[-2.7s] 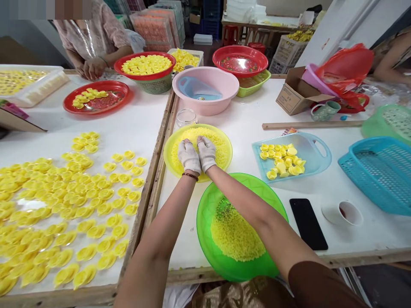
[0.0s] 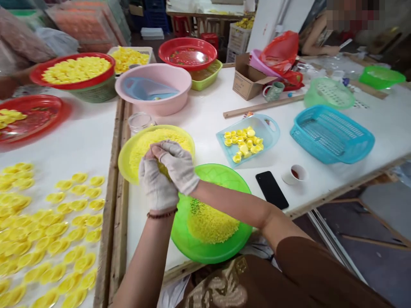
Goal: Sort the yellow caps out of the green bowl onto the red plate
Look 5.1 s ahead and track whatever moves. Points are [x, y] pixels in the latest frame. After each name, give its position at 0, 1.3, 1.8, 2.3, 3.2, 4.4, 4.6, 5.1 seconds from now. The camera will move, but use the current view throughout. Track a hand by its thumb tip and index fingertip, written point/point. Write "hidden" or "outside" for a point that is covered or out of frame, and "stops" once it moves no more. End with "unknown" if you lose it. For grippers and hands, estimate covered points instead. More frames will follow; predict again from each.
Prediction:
light blue plastic scoop tray: [249, 139] [253, 131] [238, 118] [236, 112] [263, 144] stops
small batch of yellow caps: [244, 143] [245, 136] [233, 136] [211, 196] stops
yellow cap: hidden hidden hidden hidden [197, 216] [212, 216] stops
left hand: [155, 151]/[165, 145] [213, 196]/[211, 193] [187, 176]/[200, 178] [192, 190]/[196, 191] [197, 214]/[196, 206] [212, 218]/[209, 212] stops
right hand: [154, 149]/[150, 149] [252, 142]/[249, 144] [256, 147]/[254, 143] [248, 147]/[247, 142] [216, 232]/[208, 233] [223, 195]/[228, 205] [221, 211]/[226, 219] [221, 203]/[219, 210]

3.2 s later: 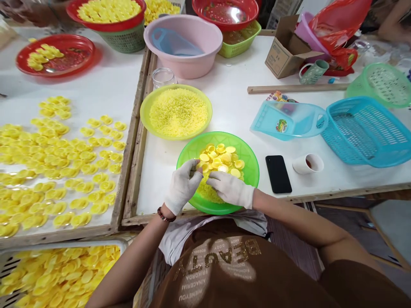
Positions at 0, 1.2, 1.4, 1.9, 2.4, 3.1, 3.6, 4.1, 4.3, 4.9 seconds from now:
yellow cap: [200, 170] [214, 173] [214, 174] [215, 174] [137, 178] [67, 210] hidden hidden hidden hidden
left hand: [201, 168]/[201, 162] [215, 174]/[212, 170] [213, 173]/[211, 172] [213, 174]/[212, 173] [129, 182]/[134, 178] [54, 203]/[58, 206] [184, 160]/[187, 160] unknown
right hand: [215, 189]/[207, 188] [230, 153]/[232, 166] [225, 168]/[227, 178] [226, 162]/[223, 168] [218, 190]/[216, 188] [214, 191]/[212, 189] [203, 180]/[202, 172] [223, 159]/[225, 171] [219, 163]/[221, 172] [222, 149]/[220, 159]

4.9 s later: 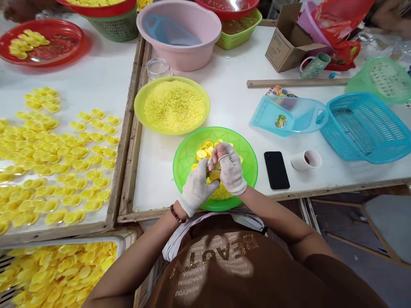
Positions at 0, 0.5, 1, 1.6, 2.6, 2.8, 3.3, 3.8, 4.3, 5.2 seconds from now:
yellow cap: [213, 174] [206, 172] [205, 173] [78, 171] hidden hidden hidden hidden hidden hidden
large spread of yellow caps: [51, 163] [51, 163] [51, 163] [51, 163] [39, 179] [37, 180] [50, 183] [51, 183] [43, 177] [23, 179]
left hand: [215, 179]/[212, 167] [208, 177]/[207, 167] [206, 178]/[205, 168] [85, 173]/[78, 164] [44, 137]/[45, 133] [65, 162]/[52, 150] [66, 151]/[56, 141] [70, 149]/[55, 140] [68, 145]/[55, 137] [69, 208]/[44, 201]
right hand: [220, 145]/[218, 155] [217, 164]/[221, 167] [222, 177]/[217, 177] [215, 182]/[213, 182] [95, 154]/[88, 146] [76, 148]/[66, 131] [68, 142]/[64, 128] [54, 127]/[54, 113] [36, 109]/[36, 90] [74, 175]/[43, 164]

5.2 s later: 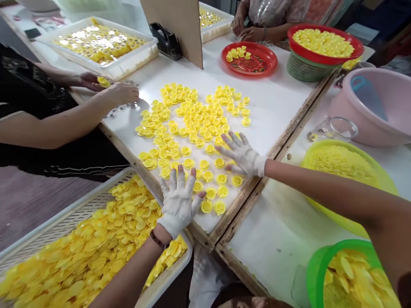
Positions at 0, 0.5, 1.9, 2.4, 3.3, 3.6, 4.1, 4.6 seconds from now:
large spread of yellow caps: [193, 141] [193, 135] [192, 131] [187, 127] [214, 138] stops
left hand: [201, 189]/[192, 169] [183, 161]/[177, 145] [209, 194]/[205, 172] [195, 180]/[192, 161] [363, 265]/[354, 266] [343, 273]/[333, 270] outside outside
right hand: [222, 166]/[214, 144] [206, 206]/[193, 183] [211, 181]/[203, 162] [197, 170]/[194, 152] outside outside outside outside

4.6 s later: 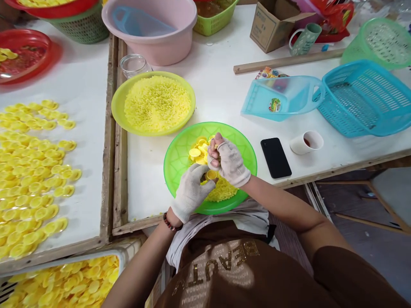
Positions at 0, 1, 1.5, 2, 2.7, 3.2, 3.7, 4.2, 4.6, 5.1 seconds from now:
yellow cap: [211, 175] [202, 177] [88, 193] hidden hidden hidden hidden hidden hidden hidden
yellow cap: hidden hidden hidden hidden [193, 162] [208, 174] [210, 174] [206, 169] [206, 169] [194, 178]
left hand: [213, 180]/[211, 177] [207, 180]/[204, 175] [105, 189]/[106, 191] [98, 178]/[88, 176] [188, 160]/[188, 164] [204, 169]/[202, 171] [205, 172]/[203, 171] [198, 169]/[197, 169] [199, 169]/[197, 169] [186, 178]/[187, 174]
right hand: [215, 130]/[214, 148] [198, 165]/[204, 167] [209, 189]/[210, 191] [201, 200]/[206, 190] [211, 139]/[212, 153] [207, 132]/[205, 147] [214, 132]/[213, 147] [207, 177]/[208, 163] [218, 174]/[210, 168] [206, 184]/[201, 173]

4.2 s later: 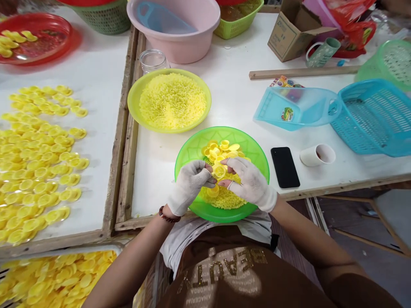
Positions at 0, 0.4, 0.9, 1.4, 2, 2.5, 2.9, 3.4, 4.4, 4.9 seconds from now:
yellow cap: [219, 171] [219, 172] [208, 180] [153, 197] [90, 215] stops
yellow cap: hidden hidden hidden hidden hidden [230, 177] [229, 177] [222, 179] [96, 179] [98, 176]
left hand: [212, 171]/[211, 171] [213, 171]/[210, 171] [202, 179]/[202, 175] unknown
right hand: [221, 180]/[222, 165] [232, 178]/[224, 171] [218, 187]/[213, 175] [223, 195]/[225, 187] [221, 200]/[222, 192] [237, 145]/[235, 157] [238, 142]/[237, 154] [233, 184]/[232, 187] [224, 193]/[221, 190] [218, 199]/[223, 195]

